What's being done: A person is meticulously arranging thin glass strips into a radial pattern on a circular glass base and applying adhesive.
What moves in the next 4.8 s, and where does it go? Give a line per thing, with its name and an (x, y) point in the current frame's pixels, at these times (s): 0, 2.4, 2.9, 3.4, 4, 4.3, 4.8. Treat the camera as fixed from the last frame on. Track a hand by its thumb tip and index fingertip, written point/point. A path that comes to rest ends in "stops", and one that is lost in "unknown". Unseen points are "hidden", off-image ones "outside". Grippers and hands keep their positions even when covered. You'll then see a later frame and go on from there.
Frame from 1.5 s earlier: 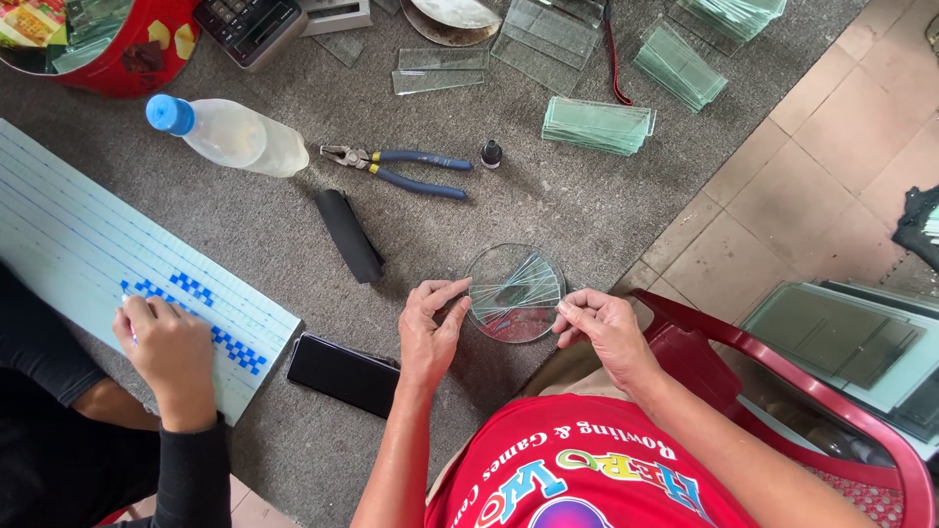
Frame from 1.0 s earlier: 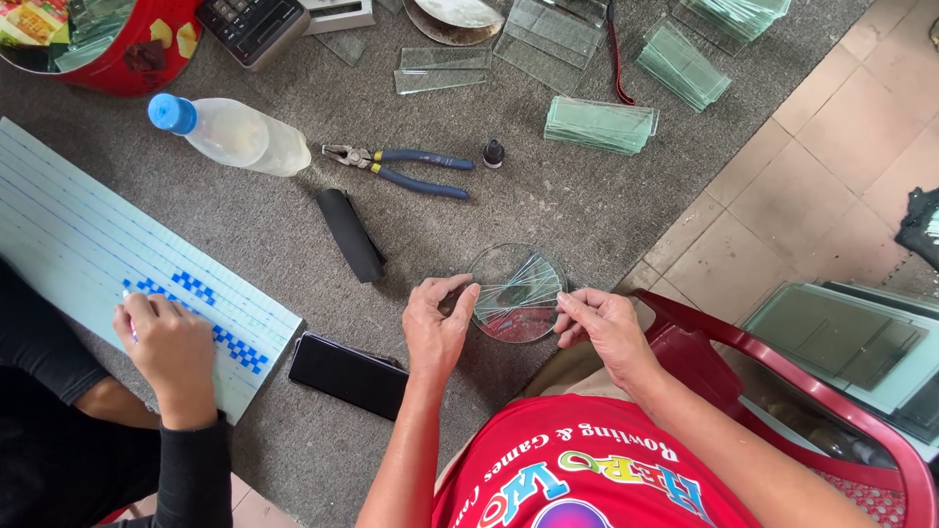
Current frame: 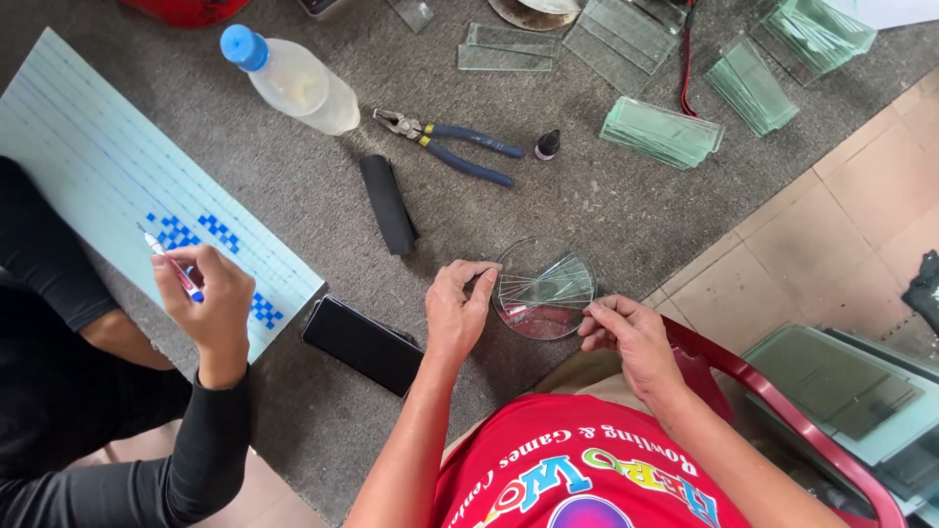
left hand: (492, 271)/(499, 268) (152, 251)/(157, 262) (260, 253)/(270, 251) (492, 269)/(498, 256) (504, 280)/(507, 266) stops

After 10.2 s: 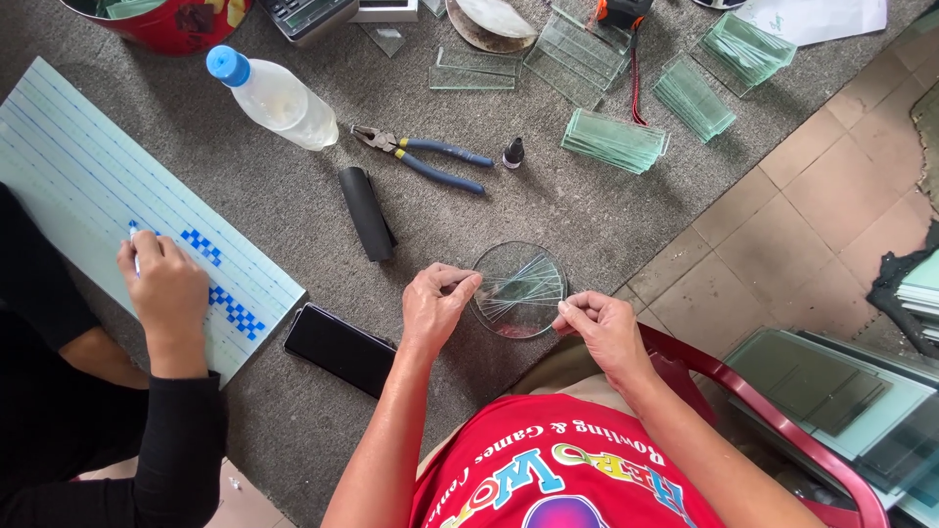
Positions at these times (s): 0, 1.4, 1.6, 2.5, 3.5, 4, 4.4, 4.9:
clear rectangular glass strip: (519, 289) (476, 281) (451, 244) (443, 234) stops
small black glue bottle: (512, 155) (494, 151) (501, 155) (568, 343) (565, 337) (559, 307) (548, 307) (543, 306)
black pointed bottle cap: (516, 144) (465, 129) (467, 140) (537, 320) (493, 337) (477, 350) stops
left hand: (479, 277)/(479, 273) (442, 269)/(448, 268) (408, 255)/(412, 254) (524, 314)/(526, 296) (476, 316)/(477, 368) (479, 354)/(466, 354) stops
right hand: (562, 304)/(560, 310) (490, 169)/(500, 137) (499, 165)/(509, 145) (577, 360)/(572, 334) (555, 349)/(554, 327) (548, 313)/(556, 294) (538, 311)/(544, 295) (531, 311)/(537, 295)

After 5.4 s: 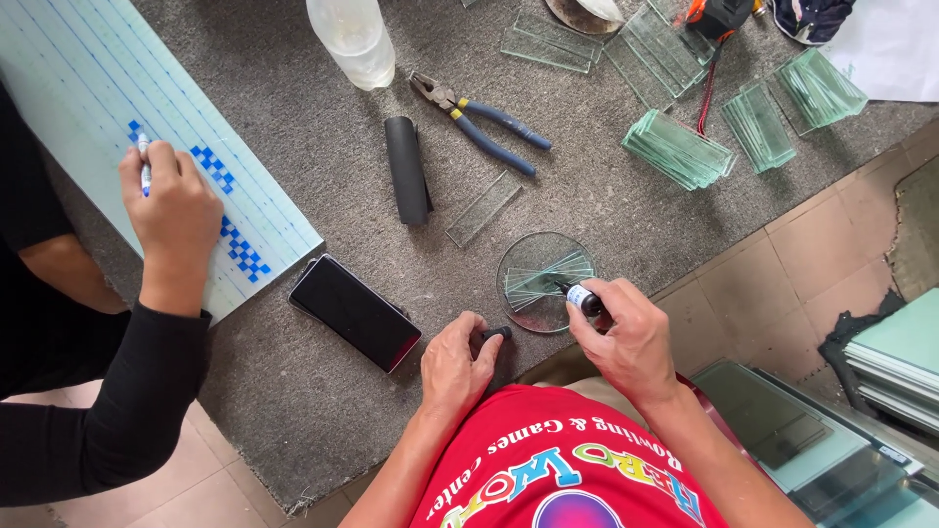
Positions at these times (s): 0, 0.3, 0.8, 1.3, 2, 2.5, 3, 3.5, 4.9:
small black glue bottle: (584, 299) (585, 299) (583, 298) (585, 299) (584, 299) (580, 296) (580, 297) (622, 298) (579, 359)
left hand: (500, 342)/(486, 335) (500, 342)/(486, 335) (499, 341)/(485, 333) (499, 340)/(485, 332) (498, 339)/(485, 332) (496, 337)/(485, 331) (495, 335)/(484, 331) (493, 334)/(488, 334) (575, 352)/(556, 365)
right hand: (571, 303)/(581, 289) (573, 304)/(582, 291) (571, 303)/(579, 291) (573, 301)/(582, 288) (572, 301)/(580, 289) (570, 301)/(579, 291) (570, 301)/(579, 289) (610, 307)/(609, 294) (569, 371)/(558, 341)

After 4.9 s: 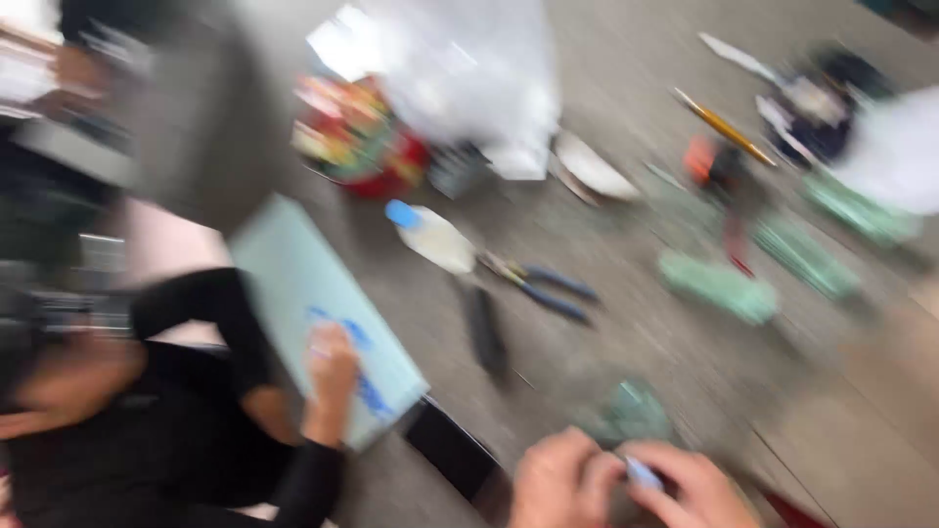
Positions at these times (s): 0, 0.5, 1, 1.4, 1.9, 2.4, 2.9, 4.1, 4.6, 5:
clear rectangular glass strip: (543, 329) (543, 329) (543, 329) (543, 329) (542, 328) (552, 334) (685, 340) (704, 320) stops
small black glue bottle: (643, 474) (637, 423) (631, 373) (610, 289) stops
clear rectangular glass strip: hidden hidden hidden hidden hidden hidden hidden (718, 340) (609, 412) (607, 401)
left hand: (613, 458)/(598, 471) (320, 302)/(320, 315) (344, 311)/(339, 312) (535, 382)/(521, 367) (532, 356)/(515, 343) (526, 351)/(528, 348) (632, 332)/(623, 317) (642, 364)/(640, 349) (565, 396)/(569, 389) (563, 387)/(569, 376)

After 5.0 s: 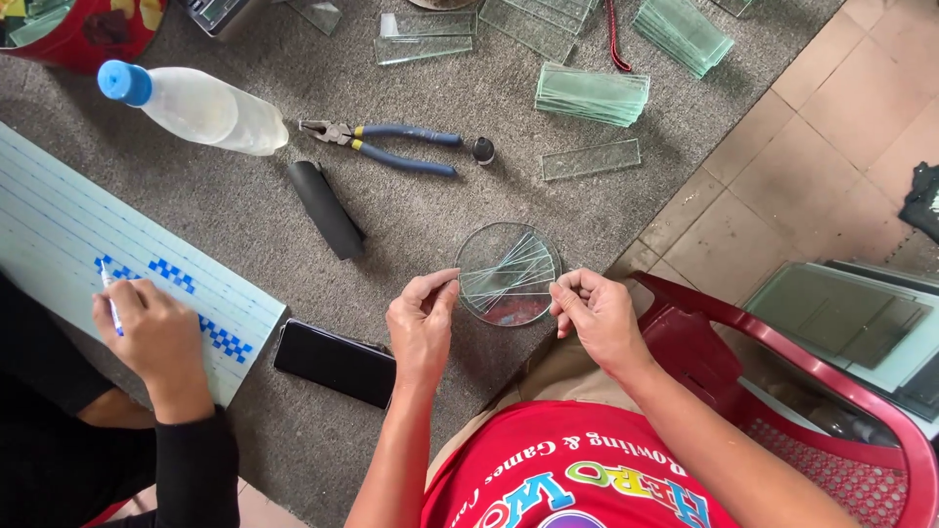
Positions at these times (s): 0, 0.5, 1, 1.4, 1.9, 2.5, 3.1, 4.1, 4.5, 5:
right hand: (552, 284)/(552, 298) (555, 281)/(552, 294) (555, 280)/(552, 291) (555, 281)/(552, 292) (556, 278)/(552, 289) (557, 275)/(554, 285) (558, 275)/(555, 285) (561, 271)/(557, 279) (559, 266)/(558, 271) (557, 270)/(559, 271)

